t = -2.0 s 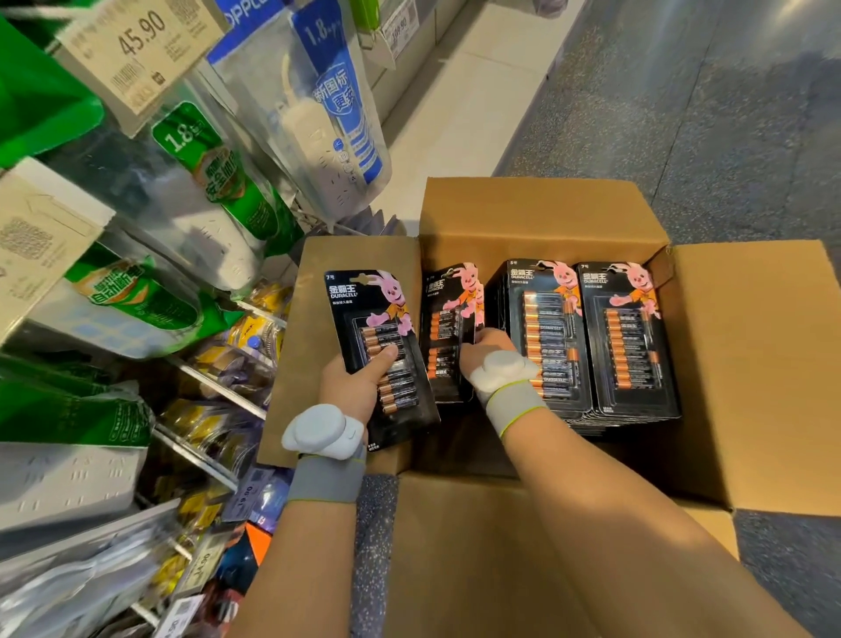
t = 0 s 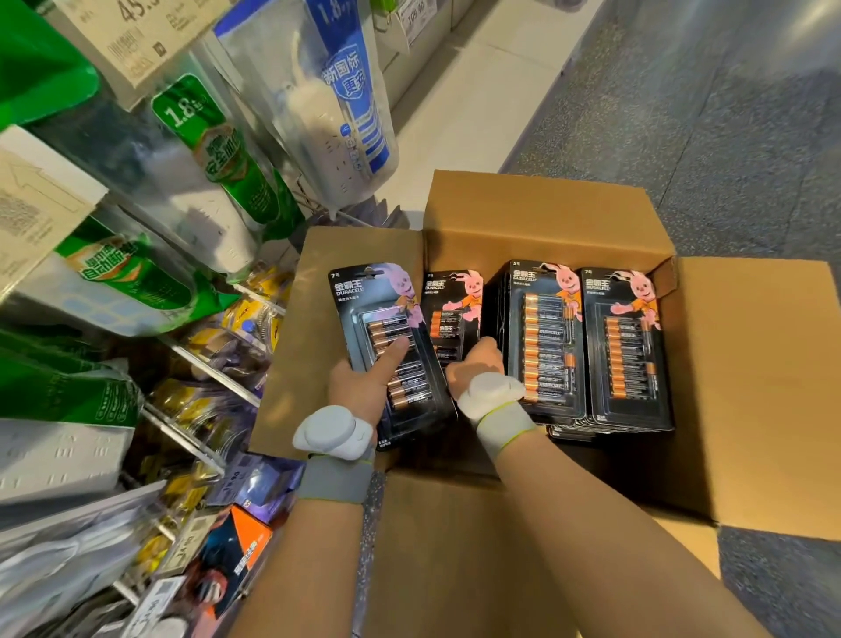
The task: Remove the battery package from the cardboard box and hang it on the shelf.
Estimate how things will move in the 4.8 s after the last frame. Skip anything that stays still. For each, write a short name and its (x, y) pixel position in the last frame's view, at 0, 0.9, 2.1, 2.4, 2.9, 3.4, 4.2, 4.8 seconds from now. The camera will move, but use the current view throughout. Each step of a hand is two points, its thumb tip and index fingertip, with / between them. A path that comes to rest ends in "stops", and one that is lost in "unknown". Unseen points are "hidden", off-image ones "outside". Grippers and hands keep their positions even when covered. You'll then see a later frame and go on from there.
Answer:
black Duracell battery pack: (390, 353) (402, 365) hidden hidden hidden hidden hidden hidden
black Duracell battery pack: (451, 329) (473, 319) (352, 420) (247, 488) outside outside hidden hidden
left hand: (403, 334)/(374, 335) (416, 345)/(402, 350) (268, 408)/(308, 407) (139, 511)/(187, 483) outside outside unknown
right hand: (458, 365)/(480, 351) (487, 316)/(502, 318) (299, 437)/(351, 383) (192, 511)/(251, 454) outside outside unknown

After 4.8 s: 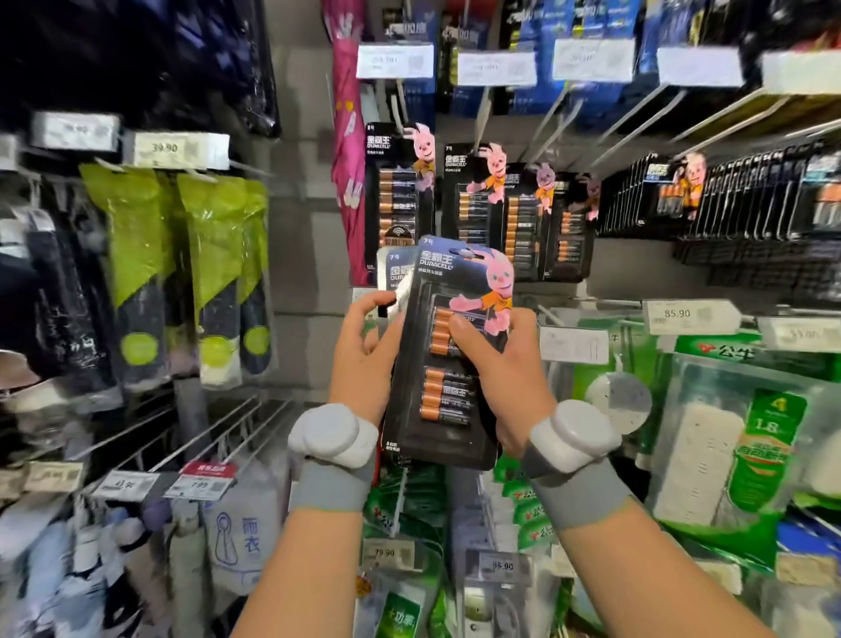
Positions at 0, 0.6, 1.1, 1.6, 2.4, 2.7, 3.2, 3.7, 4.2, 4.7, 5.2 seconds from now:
black Duracell battery pack: hidden hidden (415, 256) (420, 246) (428, 245) (421, 249) (395, 247) (419, 241) (433, 240) (439, 245) (447, 246)
black Duracell battery pack: (448, 353) (446, 294) (473, 258) (483, 233) (486, 189) (485, 196) (481, 201) (475, 206) (483, 209) (484, 205) hidden
left hand: (408, 310)/(404, 293) (424, 267)/(404, 232) (447, 230)/(419, 204) (440, 217)/(440, 204) (420, 214)/(423, 202) (411, 218)/(412, 207) (382, 215)/(383, 204) (406, 211)/(406, 201) (421, 210)/(422, 200) (430, 215)/(431, 205) (440, 216)/(431, 200)
right hand: (448, 317)/(477, 315) (446, 259)/(473, 259) (475, 225)/(493, 226) (481, 200)/(503, 201) (473, 153)/(501, 158) (478, 166)/(498, 166) (479, 196)/(487, 201) (472, 204)/(485, 202) (479, 210)/(499, 226) (483, 220)/(511, 231) (461, 216)/(471, 224)

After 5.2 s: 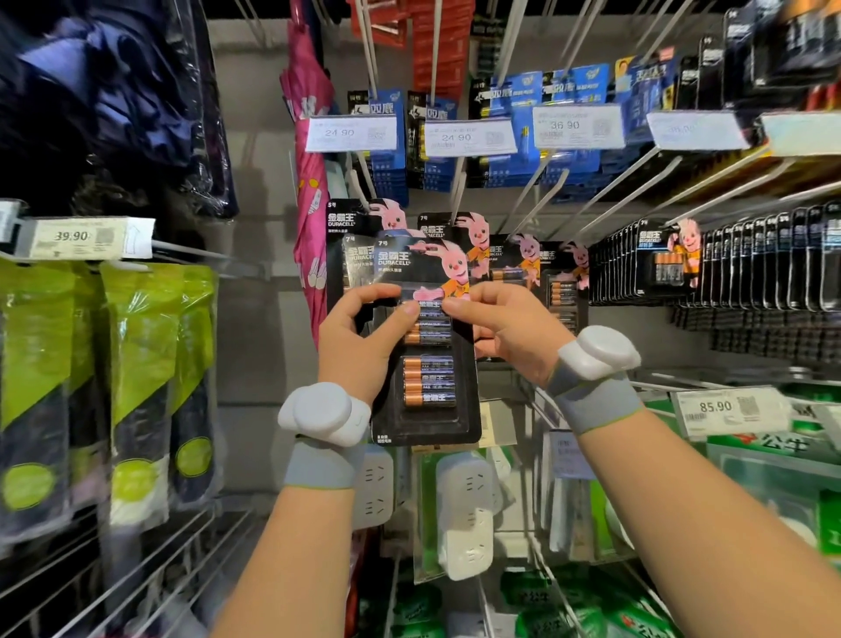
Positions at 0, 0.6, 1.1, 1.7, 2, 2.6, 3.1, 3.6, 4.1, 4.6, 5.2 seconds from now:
black Duracell battery pack: hidden (380, 336) (379, 331) (364, 333) (358, 332) (391, 323) (406, 327) (448, 311) (473, 272) (468, 284) (459, 289)
black Duracell battery pack: (426, 341) (466, 316) (470, 270) (464, 282) (459, 280) (459, 287) (462, 290) hidden hidden hidden hidden
left hand: (415, 305)/(401, 288) (374, 297)/(382, 286) (362, 294)/(366, 283) (344, 299)/(348, 288) (337, 295)/(341, 281) (371, 285)/(375, 273) (386, 289)/(394, 274) (435, 292)/(398, 245) (440, 290)/(425, 266) (444, 306)/(413, 269) (438, 312)/(419, 284)
right hand: (441, 304)/(453, 312) (494, 282)/(490, 288) (490, 234)/(488, 236) (485, 251)/(478, 258) (465, 304)/(463, 298) (495, 294)/(495, 300) (487, 289)/(491, 298) (462, 292)/(463, 278) (479, 253)/(486, 243) (470, 265)/(481, 256) (456, 293)/(487, 278)

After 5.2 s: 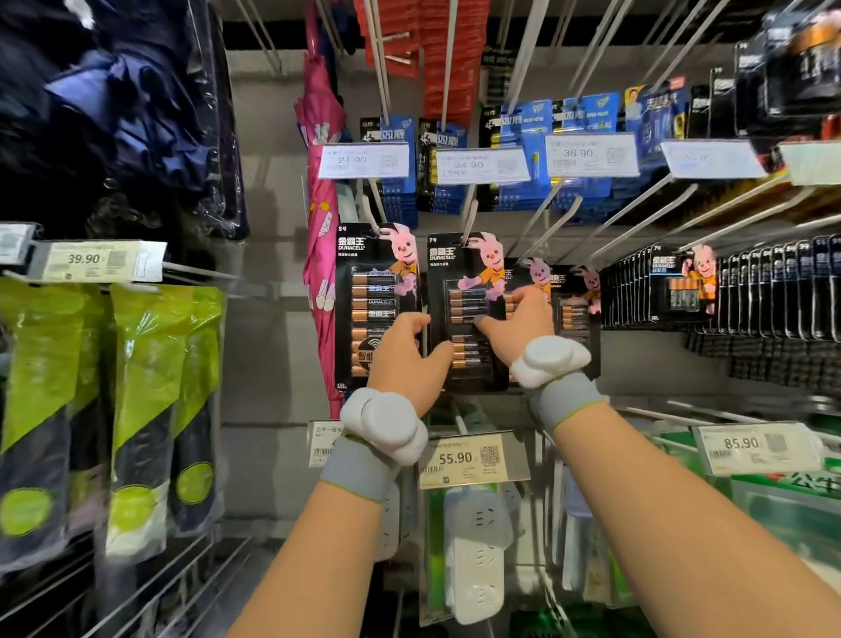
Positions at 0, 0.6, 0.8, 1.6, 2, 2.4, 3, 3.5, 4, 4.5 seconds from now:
left hand: (448, 339)/(428, 309) (430, 337)/(424, 319) (428, 339)/(425, 321) (437, 378)/(445, 357) (516, 486)/(525, 470) (588, 604)/(599, 592) outside outside outside outside
right hand: (466, 318)/(497, 303) (462, 340)/(447, 282) (462, 339)/(451, 285) (528, 364)/(514, 362) (562, 481)/(547, 478) (666, 630)/(648, 620) outside outside outside outside

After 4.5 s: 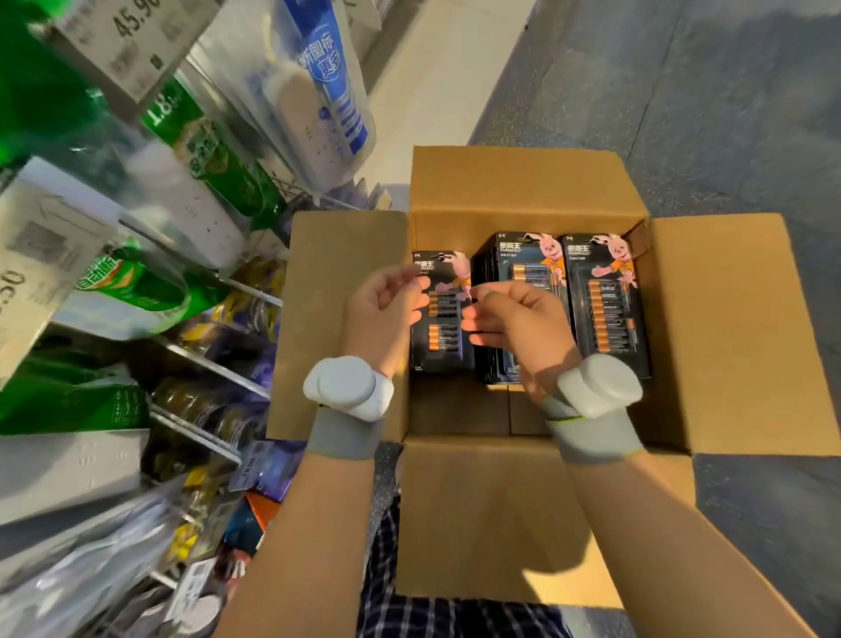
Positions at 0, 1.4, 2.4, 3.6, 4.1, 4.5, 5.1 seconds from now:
black Duracell battery pack: (442, 312) (439, 304) (430, 346) (386, 343) (388, 343) (401, 346) hidden
black Duracell battery pack: hidden hidden hidden (440, 307) (444, 299) (482, 296) (413, 341)
left hand: (420, 280)/(423, 266) (396, 320)/(402, 308) (434, 334)/(431, 326) (392, 324)/(386, 317) (395, 325)/(388, 321) (404, 321)/(405, 326) (423, 319)/(414, 317)
right hand: (480, 295)/(465, 296) (456, 322)/(464, 333) (460, 350)/(481, 385) (452, 333)/(472, 325) (459, 312)/(466, 319) (506, 312)/(512, 337) (444, 356)/(451, 365)

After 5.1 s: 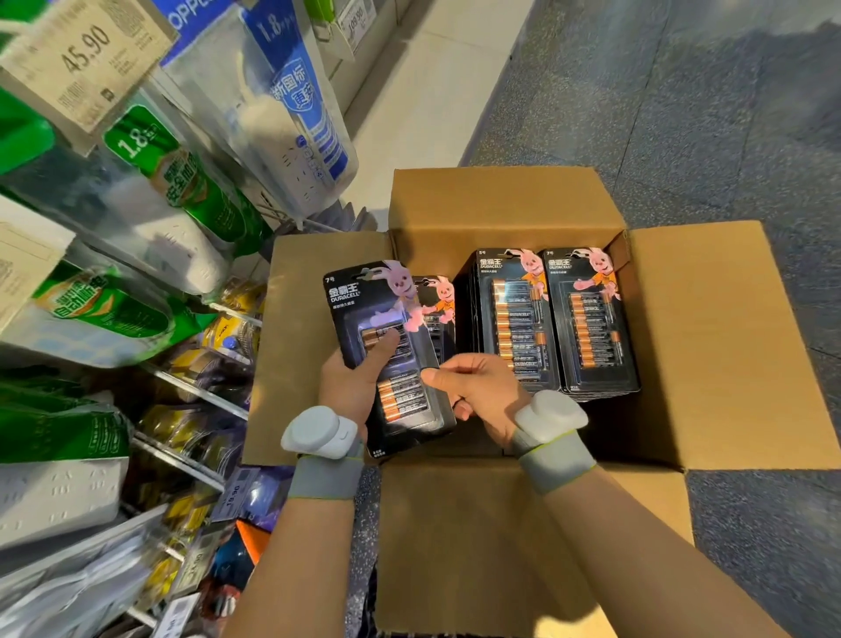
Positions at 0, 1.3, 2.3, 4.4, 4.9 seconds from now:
black Duracell battery pack: (390, 358) (364, 338) (369, 360) hidden hidden
black Duracell battery pack: (438, 329) (438, 329) (440, 316) (382, 407) (238, 536)
left hand: (398, 335)/(392, 334) (374, 320)/(367, 316) (390, 329)/(374, 332) (307, 385)/(334, 391) (117, 547)/(190, 518)
right hand: (423, 372)/(429, 382) (426, 354)/(446, 353) (457, 331)/(462, 333) (372, 390)/(380, 369) (203, 542)/(241, 510)

